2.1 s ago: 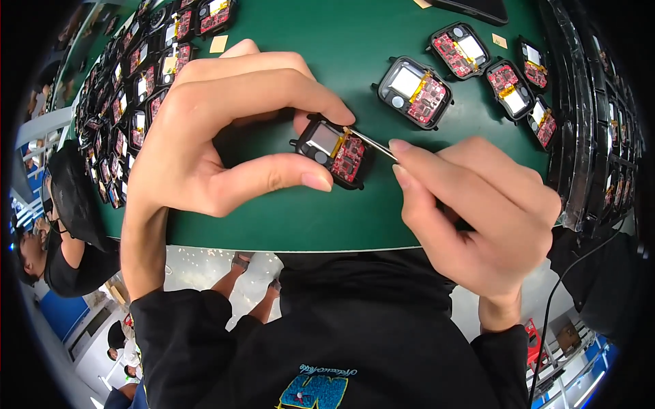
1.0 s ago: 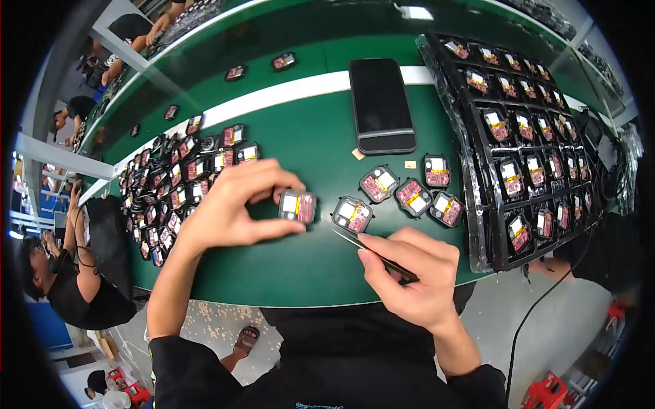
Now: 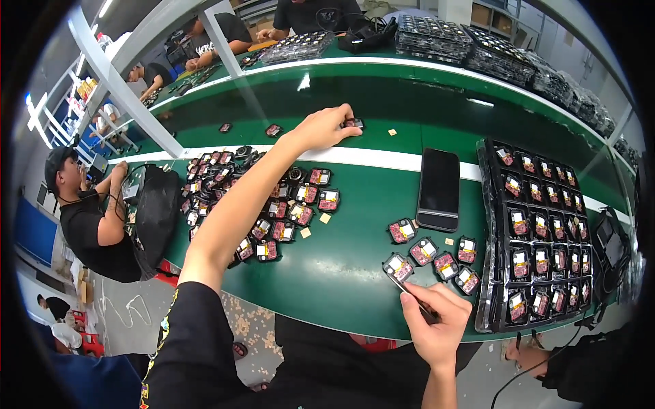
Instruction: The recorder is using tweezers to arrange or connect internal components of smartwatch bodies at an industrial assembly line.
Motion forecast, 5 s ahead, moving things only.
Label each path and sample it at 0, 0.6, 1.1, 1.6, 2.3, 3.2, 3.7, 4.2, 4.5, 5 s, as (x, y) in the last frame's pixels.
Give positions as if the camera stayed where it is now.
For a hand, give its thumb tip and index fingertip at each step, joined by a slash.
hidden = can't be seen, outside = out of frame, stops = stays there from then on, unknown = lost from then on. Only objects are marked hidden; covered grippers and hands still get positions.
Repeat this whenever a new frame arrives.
metal tweezers: (411, 297) (407, 294) (408, 292) (413, 294) (417, 290) (397, 299) stops
open black smartwatch body: (353, 125) (315, 155) stops
open black smartwatch body: (273, 131) (273, 131) (287, 130) (329, 165) (358, 267) (366, 286) stops
left hand: (360, 132)/(348, 123) (315, 165)/(312, 150) (292, 131)/(286, 119) (328, 183)/(340, 150) (339, 282)/(357, 251) (345, 311)/(366, 269) (348, 310)/(365, 266) (349, 309)/(366, 266) (350, 307)/(365, 266) (344, 309)/(363, 268)
right hand: (405, 295)/(409, 282) (401, 296)/(405, 283) (403, 295)/(406, 282) (409, 293)/(413, 281) (413, 294)/(417, 278) (398, 303)/(396, 291) stops

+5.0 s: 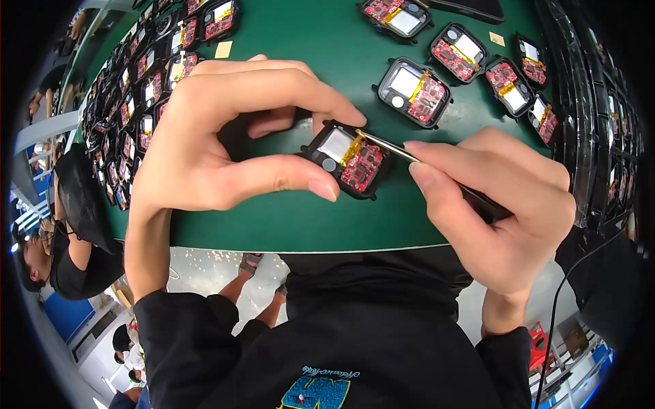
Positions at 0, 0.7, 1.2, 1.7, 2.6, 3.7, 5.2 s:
metal tweezers: (425, 167) (422, 176) (438, 173) (444, 198) (426, 204) (444, 196) (429, 170)
open black smartwatch body: (348, 158) (346, 166) (347, 159) (333, 145) (545, 72) stops
open black smartwatch body: (111, 37) (111, 37) (111, 37) (111, 37) hidden (313, 93) (361, 158)
left hand: (324, 216)/(335, 115) (322, 221)/(335, 130) (325, 213)/(341, 127) (320, 180)/(335, 106) outside (291, 126)/(299, 56) (343, 210)/(355, 117)
right hand: (431, 173)/(418, 144) (423, 182)/(409, 158) (438, 177)/(428, 155) (428, 197)/(427, 173) (412, 213)/(404, 189) (432, 195)/(425, 168) (437, 175)/(428, 144)

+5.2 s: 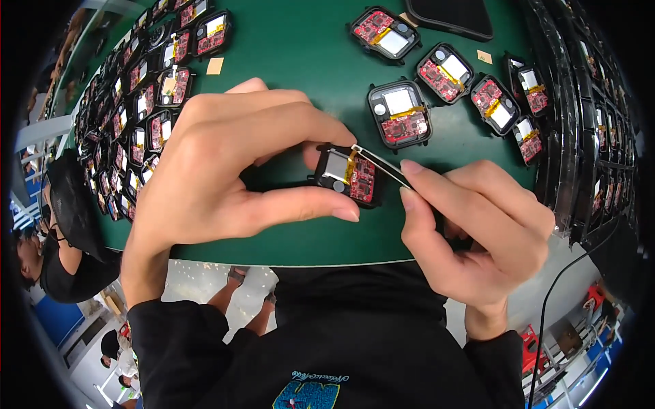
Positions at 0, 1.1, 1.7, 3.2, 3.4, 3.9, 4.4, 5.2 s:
metal tweezers: (412, 188) (417, 197) (415, 201) (430, 227) (429, 222) (432, 216) (436, 221) (425, 197)
open black smartwatch body: (348, 175) (338, 187) (338, 191) (501, 95) stops
open black smartwatch body: (69, 69) (69, 69) (69, 69) (69, 69) (69, 69) outside (315, 122) (346, 187)
left hand: (330, 226)/(342, 136) (310, 242)/(331, 146) (317, 241)/(330, 162) (439, 47)/(463, 7) outside outside (300, 172)/(303, 52) (327, 232)/(342, 152)
right hand: (421, 192)/(412, 164) (420, 200)/(410, 177) (416, 200)/(405, 177) (414, 231)/(412, 213) (414, 223)/(408, 206) (414, 215)/(412, 195) (422, 218)/(420, 192) (429, 199)/(426, 184)

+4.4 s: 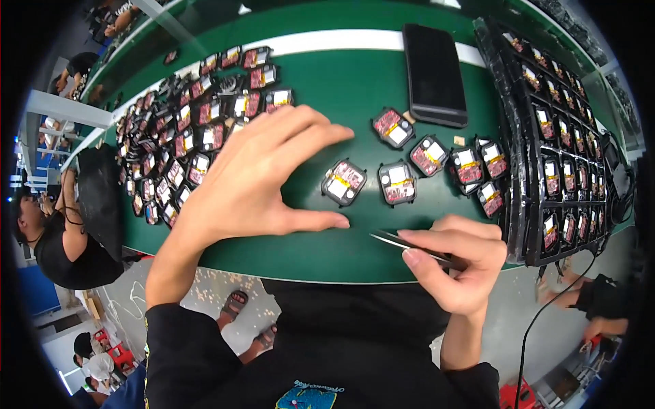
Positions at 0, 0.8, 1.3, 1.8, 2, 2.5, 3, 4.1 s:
metal tweezers: (418, 251) (411, 237) (406, 234) (403, 235) stops
open black smartwatch body: (344, 182) (358, 227) (358, 224) (357, 220) stops
left hand: (328, 215)/(343, 135) (342, 258)/(358, 204) (340, 259)/(359, 199) (341, 255)/(352, 192) (342, 254)/(351, 193) (337, 253)/(346, 190) stops
right hand: (408, 250)/(407, 231) (414, 238)/(412, 227) (407, 237)/(403, 221) (407, 234)/(402, 215) (408, 233)/(403, 213) (406, 232)/(399, 215) stops

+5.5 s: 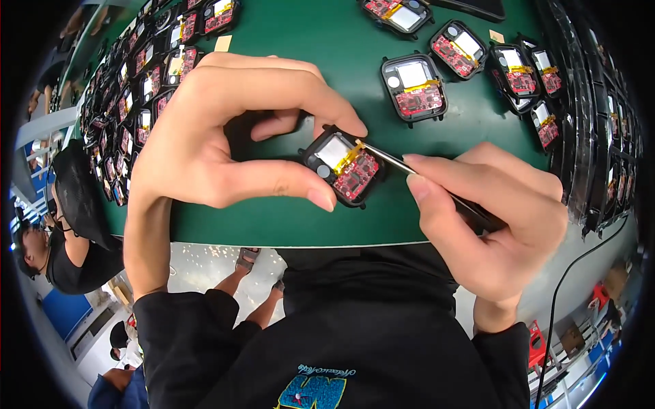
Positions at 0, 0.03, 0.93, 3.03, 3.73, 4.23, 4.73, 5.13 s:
metal tweezers: (422, 178) (422, 178) (419, 184) (453, 184) (460, 184) (439, 182) (433, 177) (421, 173)
open black smartwatch body: (344, 167) (345, 167) (346, 172) (460, 56) stops
open black smartwatch body: hidden hidden hidden (322, 37) (333, 51) (364, 165) (360, 159) (360, 160)
left hand: (310, 222)/(337, 122) (309, 224)/(337, 123) (324, 220)/(342, 138) (310, 84)/outside (321, 91)/(320, 24) (332, 207)/(363, 125) (340, 213)/(356, 118) (334, 213)/(348, 122)
right hand: (430, 185)/(418, 156) (430, 185)/(417, 157) (425, 186)/(414, 162) (440, 180)/(444, 157) (447, 181)/(452, 152) (435, 182)/(433, 163) (436, 179)/(429, 152) (426, 175)/(420, 148)

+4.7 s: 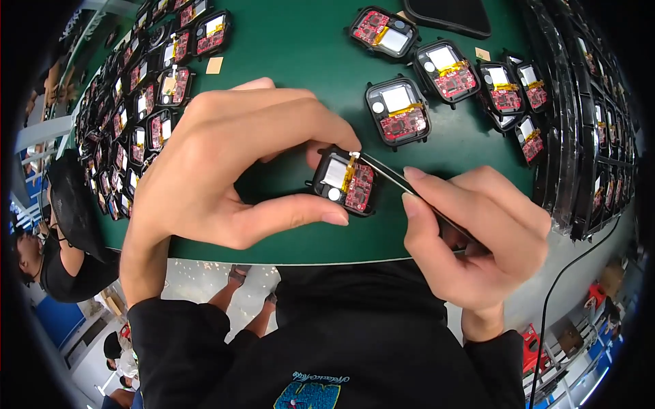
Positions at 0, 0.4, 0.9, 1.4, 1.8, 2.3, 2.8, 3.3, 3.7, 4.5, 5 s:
metal tweezers: (417, 196) (405, 193) (413, 203) (412, 204) (408, 205) (392, 200) (418, 202) (432, 199) stops
open black smartwatch body: (345, 181) (345, 182) (340, 190) (338, 196) (337, 193) (338, 193) (343, 193) outside outside stops
open black smartwatch body: outside outside outside outside outside outside outside outside outside outside (295, 119)
black smartphone: (447, 14) (447, 14) (447, 14) (447, 14) (447, 14) (447, 14) (447, 14) (447, 14) outside outside outside
left hand: (327, 233)/(341, 142) (322, 233)/(333, 145) (321, 246)/(335, 150) (316, 250)/(330, 161) (316, 250)/(328, 158) (320, 243)/(333, 157) (322, 219)/(345, 169) (323, 34)/outside (361, 11)/outside outside (296, 169)/(303, 88)
right hand: (420, 198)/(412, 173) (410, 194)/(403, 170) (417, 203)/(409, 178) (415, 207)/(405, 181) (413, 206)/(401, 183) (404, 207)/(397, 190) (420, 200)/(419, 179) (421, 194)/(424, 172) (417, 199)/(423, 176) (423, 194)/(426, 171) (423, 196)/(428, 167)

